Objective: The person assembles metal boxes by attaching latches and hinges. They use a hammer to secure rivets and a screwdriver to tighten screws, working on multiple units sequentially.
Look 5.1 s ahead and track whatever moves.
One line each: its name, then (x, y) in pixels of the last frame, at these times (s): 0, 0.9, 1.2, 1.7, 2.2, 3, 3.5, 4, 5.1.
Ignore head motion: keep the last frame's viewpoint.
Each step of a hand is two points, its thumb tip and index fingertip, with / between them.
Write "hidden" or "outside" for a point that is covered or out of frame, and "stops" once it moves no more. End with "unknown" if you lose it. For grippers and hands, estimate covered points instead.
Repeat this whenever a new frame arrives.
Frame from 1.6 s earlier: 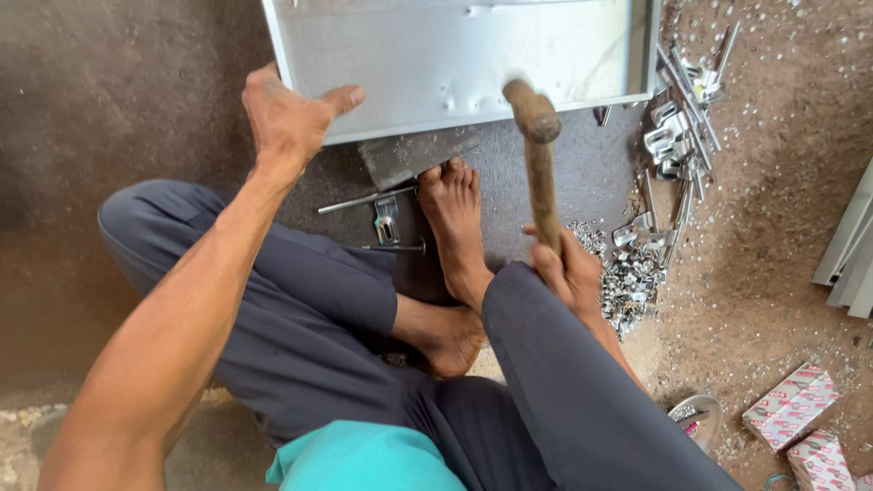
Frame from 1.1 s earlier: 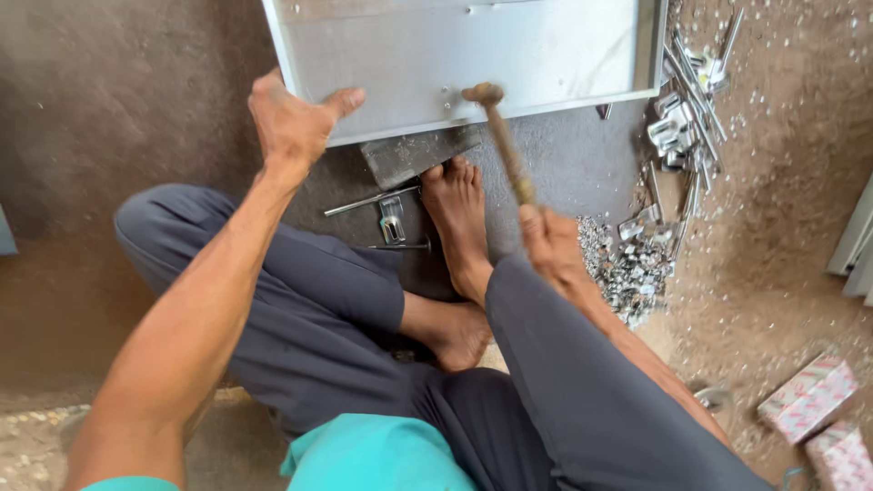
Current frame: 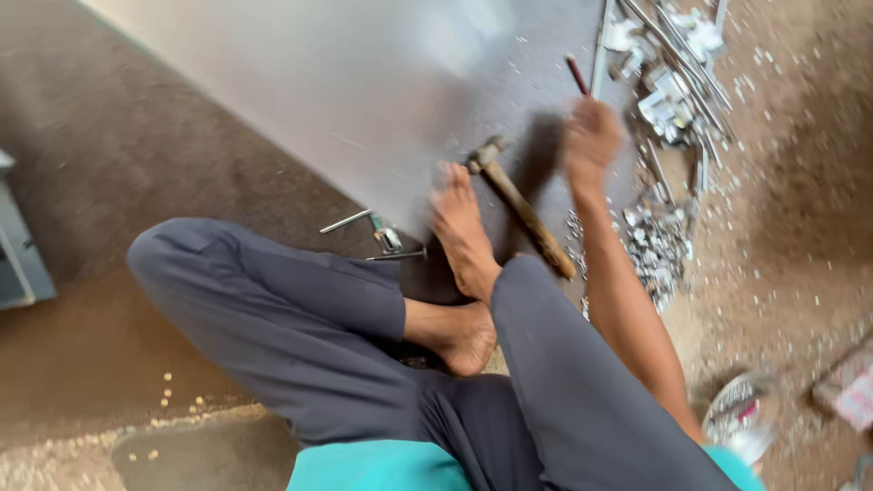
sheet-metal door panel: (327, 68) (438, 138) (498, 149) (501, 148) (501, 148) (511, 124) (542, 134) stops
steel latch bolt with hasp: (371, 226) (371, 226) (371, 226) (371, 226) (371, 226) (365, 229) (435, 215) (540, 112) (517, 95)
left hand: (391, 114)/(374, 96) (423, 294)/(421, 285) (403, 217)/(428, 224) (411, 272)/(405, 251) (411, 269)/(408, 234) (403, 233)/(398, 210) (490, 225)/(491, 208) (599, 119)/(597, 110) (548, 72)/(545, 65)
right hand: (578, 109)/(582, 97) (637, 188)/(625, 196) (623, 291)/(623, 283) (587, 247)/(595, 236) (585, 261)/(586, 258) (611, 210)/(595, 210) (605, 251)/(596, 252) (645, 202)/(641, 203) (548, 88)/(541, 90)

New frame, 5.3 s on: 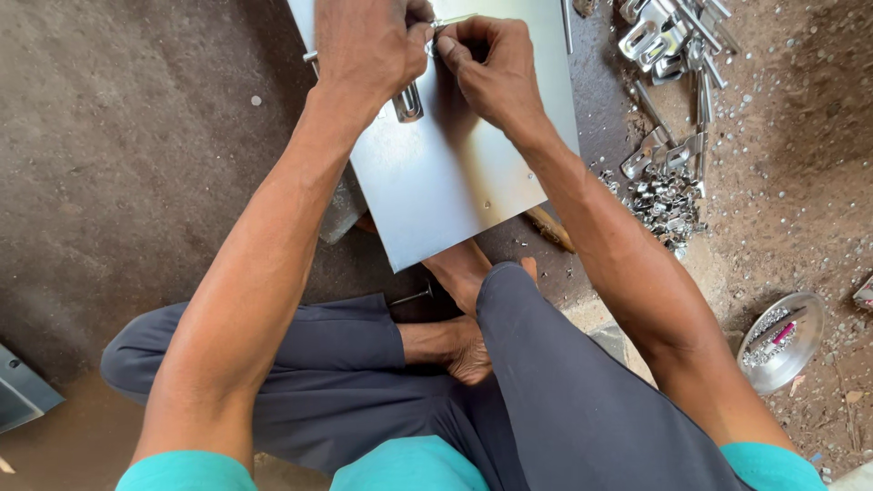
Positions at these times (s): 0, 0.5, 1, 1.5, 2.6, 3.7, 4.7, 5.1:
sheet-metal door panel: (443, 116) (443, 116) (443, 116) (443, 116) (451, 101) outside (312, 99) (235, 40)
rectangular steel anvil block: (341, 213) (341, 213) (341, 213) (341, 213) (341, 213) (341, 213) (351, 189) (355, 180)
steel latch bolt with hasp: (402, 63) (402, 61) (407, 52) (420, 35) (426, 23) hidden (456, 167) (401, 116)
left hand: (431, 25)/(423, 18) (444, 32)/(418, 21) (434, 31)/(417, 15) (442, 30)/(422, 14) (425, 15)/outside (707, 265)/(773, 108) (333, 154)/(343, 141) (217, 106)/(255, 67)
right hand: (442, 36)/(441, 43) (439, 45)/(451, 47) (502, 12)/(501, 37) (454, 3)/(469, 3) outside/(480, 0) (670, 36)/(684, 39) (403, 126)/(356, 127) (341, 205)/(341, 136)

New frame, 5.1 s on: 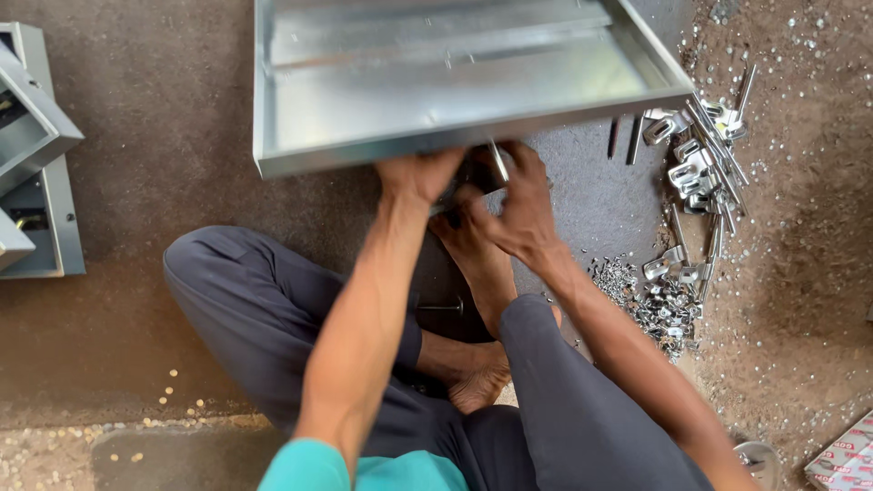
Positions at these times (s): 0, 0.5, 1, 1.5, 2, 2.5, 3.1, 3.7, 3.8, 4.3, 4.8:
wooden-handled hammer: (585, 276) (585, 276) (554, 251) (582, 293) (526, 162) (559, 168) (765, 294) (623, 105) (635, 105) (571, 115) (505, 134)
sheet-metal door panel: (450, 61) (403, 28) (413, 104) (413, 118) (411, 130) (411, 132) (410, 119) (452, 86) (454, 80) (445, 96) (445, 96)
rectangular steel anvil block: (467, 184) (449, 130) hidden hidden hidden hidden hidden hidden hidden hidden hidden
steel latch bolt with hasp: (496, 161) (424, 128) (445, 231) (441, 230) (447, 228) (453, 231) (454, 228) (489, 219) (488, 214) (482, 205) (482, 205)
left hand: (388, 101)/(428, 87) (359, 52)/(384, 46) (392, 161)/(411, 157) (389, 158)/(409, 152) (394, 157)/(415, 152) (399, 159)/(422, 154) (400, 157)/(423, 151) (428, 156)/(457, 148) (430, 154)/(457, 146) (436, 215)/(479, 150) (431, 199)/(484, 129)
right hand: (466, 190)/(485, 145) (434, 146)/(458, 103) (548, 261)/(576, 242) (595, 336)/(595, 322) (528, 224)/(527, 234) (473, 242)/(461, 227) (445, 246)/(431, 225) (559, 198)/(589, 185) (561, 193)/(590, 182) (564, 193)/(566, 190) (431, 232)/(419, 218)

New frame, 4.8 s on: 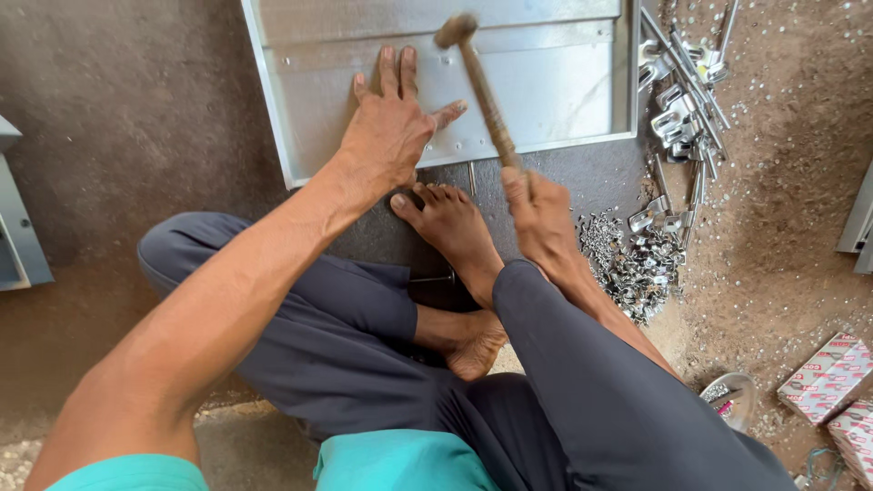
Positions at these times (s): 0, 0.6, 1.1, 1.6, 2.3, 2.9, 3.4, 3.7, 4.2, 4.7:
wooden-handled hammer: (487, 109) (502, 163) (512, 196) (516, 123) (507, 161) (507, 161) (507, 161) (507, 161) (525, 182) (542, 201)
sheet-metal door panel: (443, 61) (443, 61) outside hidden hidden hidden hidden hidden hidden hidden
sheet-metal door panel: hidden hidden hidden hidden outside outside (778, 49) outside outside outside
rectangular steel anvil block: hidden hidden hidden outside outside outside (411, 80) (389, 131) (398, 108) (424, 107)
steel latch bolt with hasp: (472, 177) (472, 177) (482, 132) hidden hidden hidden hidden hidden hidden hidden
left hand: (414, 179)/(465, 104) (412, 180)/(463, 105) (400, 104)/(422, 80) outside outside (344, 52)/outside (421, 138)/(418, 29) (352, 37)/(360, 36) (310, 26)/(328, 23) (317, 5)/(337, 10)
right hand: (415, 213)/(402, 200) (417, 222)/(401, 209) (536, 238)/(550, 247) (519, 125)/(521, 113) (596, 93)/(603, 93) (756, 132)/(797, 107) (382, 165)/(382, 141) (394, 184)/(390, 154) (377, 148)/(402, 61) (494, 181)/(514, 154)

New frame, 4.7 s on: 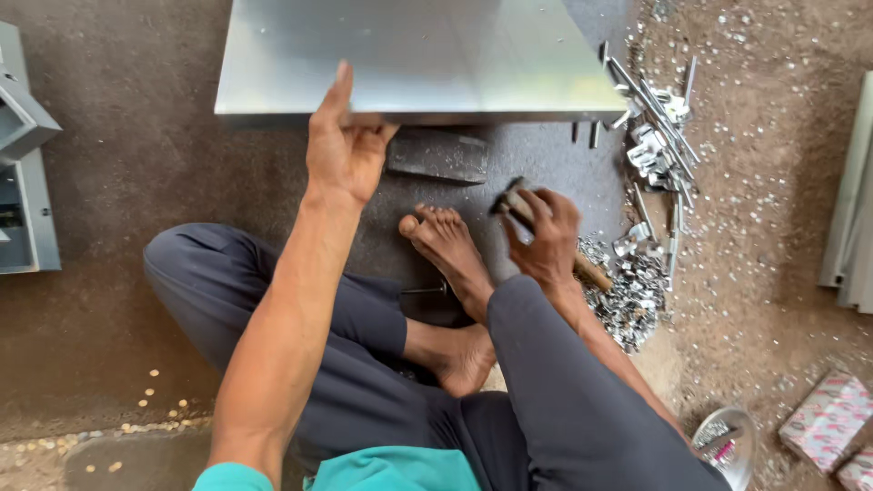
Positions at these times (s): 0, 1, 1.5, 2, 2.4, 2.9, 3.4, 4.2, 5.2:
wooden-handled hammer: (548, 237) (583, 261) (583, 261) (583, 261) (588, 255) (604, 292) (608, 278) stops
sheet-metal door panel: (409, 48) (434, 111) (436, 133) stops
steel latch bolt with hasp: hidden hidden hidden (689, 263) (689, 263) (689, 263) (689, 263) (689, 263) (674, 246)
small steel guide bracket: hidden hidden hidden hidden hidden hidden (558, 222) hidden (542, 229)
left hand: (343, 74)/(361, 76) (379, 192)/(373, 175) (371, 191)/(376, 189) (609, 275)/(611, 266) (564, 238)/(567, 230) (557, 229)/(563, 218) (552, 230)/(552, 212) (582, 300)/(576, 291) (557, 240)/(547, 231)
right hand: (505, 218)/(523, 193) (557, 181)/(552, 185) (551, 192)/(547, 194) (626, 292)/(627, 298) (588, 267)/(604, 251) (600, 326)/(594, 320) (602, 311)/(591, 306) (610, 285)/(614, 281) (642, 242)/(658, 251)

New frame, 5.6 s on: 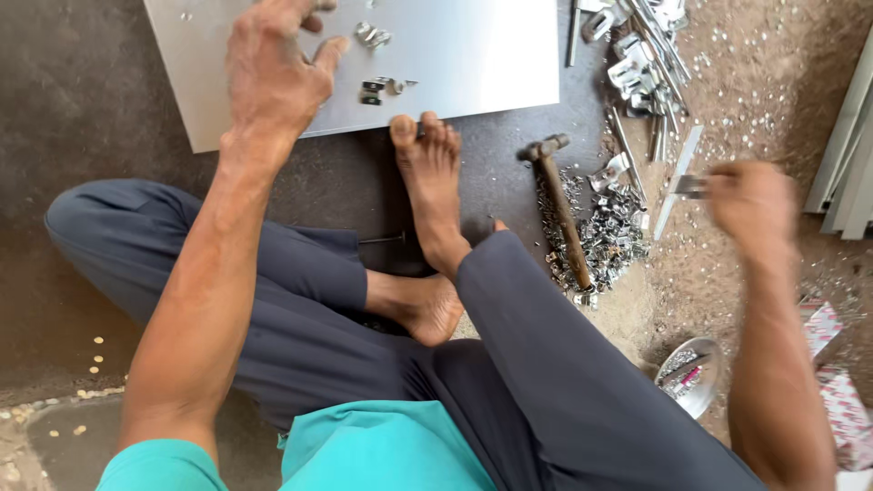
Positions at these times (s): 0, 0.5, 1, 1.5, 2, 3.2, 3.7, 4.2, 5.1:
steel latch bolt with hasp: (685, 184) (575, 24) (538, 21) (504, 110) (400, 188) (417, 70) (397, 92) (391, 89) (409, 93)
small steel guide bracket: (371, 91) (333, 73) (353, 122) (372, 169) (390, 216) (395, 78) (398, 116) (394, 122) (396, 114)
small steel guide bracket: (372, 35) (372, 35) (417, 3) (387, 47) (360, 85) (438, 44) (393, 67) (386, 74) hidden
small steel guide bracket: (396, 85) (396, 85) (396, 85) (399, 87) (367, 60) hidden hidden hidden hidden
left hand: (345, 44)/(331, 3) (334, 86)/(336, 76) (422, 19)/(422, 9) (414, 79)/(414, 68) (358, 29)/(359, 17) (368, 162)/(360, 147) (380, 131)/(378, 111) (372, 120)/(368, 102) (370, 23)/(337, 5)
right hand: (720, 187)/(711, 182) (593, 60)/(582, 66) (543, 73)/(533, 51) (539, 122)/(519, 130) (435, 186)/(435, 209) (444, 107)/(432, 90) (436, 120)/(416, 80) (441, 113)/(409, 80) (494, 106)/(495, 68)

